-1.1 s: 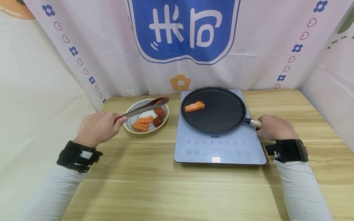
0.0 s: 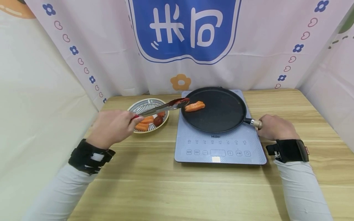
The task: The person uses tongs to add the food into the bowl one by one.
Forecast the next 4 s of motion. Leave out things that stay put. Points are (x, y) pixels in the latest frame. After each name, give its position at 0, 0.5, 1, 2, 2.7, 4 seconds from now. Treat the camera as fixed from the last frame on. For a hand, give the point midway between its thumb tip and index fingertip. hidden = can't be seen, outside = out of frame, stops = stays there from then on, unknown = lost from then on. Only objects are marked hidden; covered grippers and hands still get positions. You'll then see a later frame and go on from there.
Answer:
metal tongs with red handle: (158, 110) (167, 113) (173, 114) (176, 115) (175, 116) (175, 120)
oblong red meat piece: (180, 102) (190, 107) (192, 109) (195, 110) (195, 112) (198, 114)
left hand: (131, 123) (140, 125) (146, 126) (151, 125) (152, 127) (153, 133)

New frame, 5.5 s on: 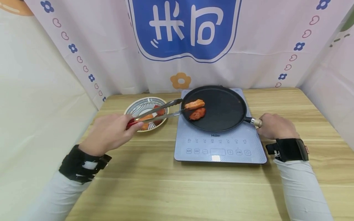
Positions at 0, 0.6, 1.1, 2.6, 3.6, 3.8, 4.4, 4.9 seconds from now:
metal tongs with red handle: (154, 115) (145, 117) (140, 120) (136, 126) (137, 126) stops
left hand: (130, 129) (119, 130) (115, 134) (113, 140) (116, 141) (117, 141) (117, 144) (118, 145)

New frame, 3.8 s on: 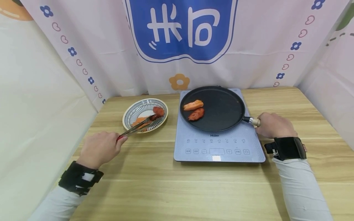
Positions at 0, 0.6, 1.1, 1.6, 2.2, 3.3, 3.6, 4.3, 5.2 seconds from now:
metal tongs with red handle: (137, 128) (136, 130) (137, 130) (137, 131) (137, 131) (140, 130) (141, 130) (143, 129) (147, 127)
thick round red meat slice: (154, 117) (153, 117) (154, 117) (155, 116) (154, 115) (156, 113) (157, 113) (159, 111) (162, 109)
left hand: (116, 142) (117, 145) (118, 146) (119, 147) (120, 149) (122, 150) (122, 150) (124, 150) (127, 149)

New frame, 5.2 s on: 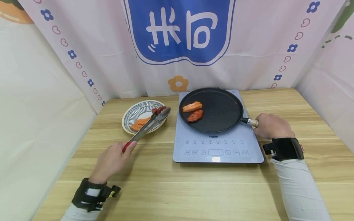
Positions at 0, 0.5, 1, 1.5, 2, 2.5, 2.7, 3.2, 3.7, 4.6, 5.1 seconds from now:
metal tongs with red handle: (146, 128) (150, 129) (156, 130) (160, 130) (166, 130) (172, 131) (173, 131) (179, 132) (184, 132) (187, 129) (186, 127)
thick round red meat slice: (161, 110) (166, 111) (172, 112) (178, 112) (184, 113) (190, 114) (193, 114) (199, 116) (204, 118) stops
left hand: (126, 150) (130, 151) (134, 150) (139, 150) (144, 151) (148, 151) (150, 151) (156, 151) (159, 150) (163, 143) (163, 142)

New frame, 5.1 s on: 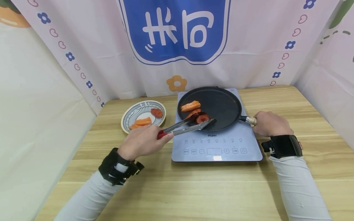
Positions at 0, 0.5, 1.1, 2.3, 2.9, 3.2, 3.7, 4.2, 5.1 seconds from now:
metal tongs with red handle: (184, 127) (183, 126) (178, 126) (155, 126) (145, 124) (141, 124) (132, 123) (120, 121) (121, 121)
orange meat strip: (143, 122) (143, 122) (143, 122) (143, 122) (143, 122) (143, 122) (143, 122) (143, 122) (139, 115)
left hand: (161, 142) (159, 140) (155, 142) (131, 143) (121, 141) (118, 139) (108, 135) (97, 131) (98, 129)

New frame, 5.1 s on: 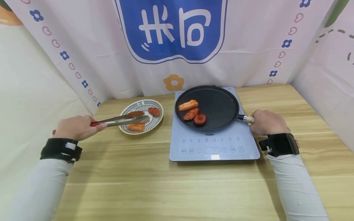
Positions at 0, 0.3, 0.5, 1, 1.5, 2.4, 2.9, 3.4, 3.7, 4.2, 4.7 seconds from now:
orange meat strip: (136, 115) (130, 108) (131, 107) (130, 108) (132, 108) (137, 110) (133, 111) (132, 111) (132, 111) stops
left hand: (94, 129) (100, 130) (104, 132) (102, 133) (101, 135) (102, 127) (104, 131) (107, 131) (106, 132) (108, 130) (107, 133)

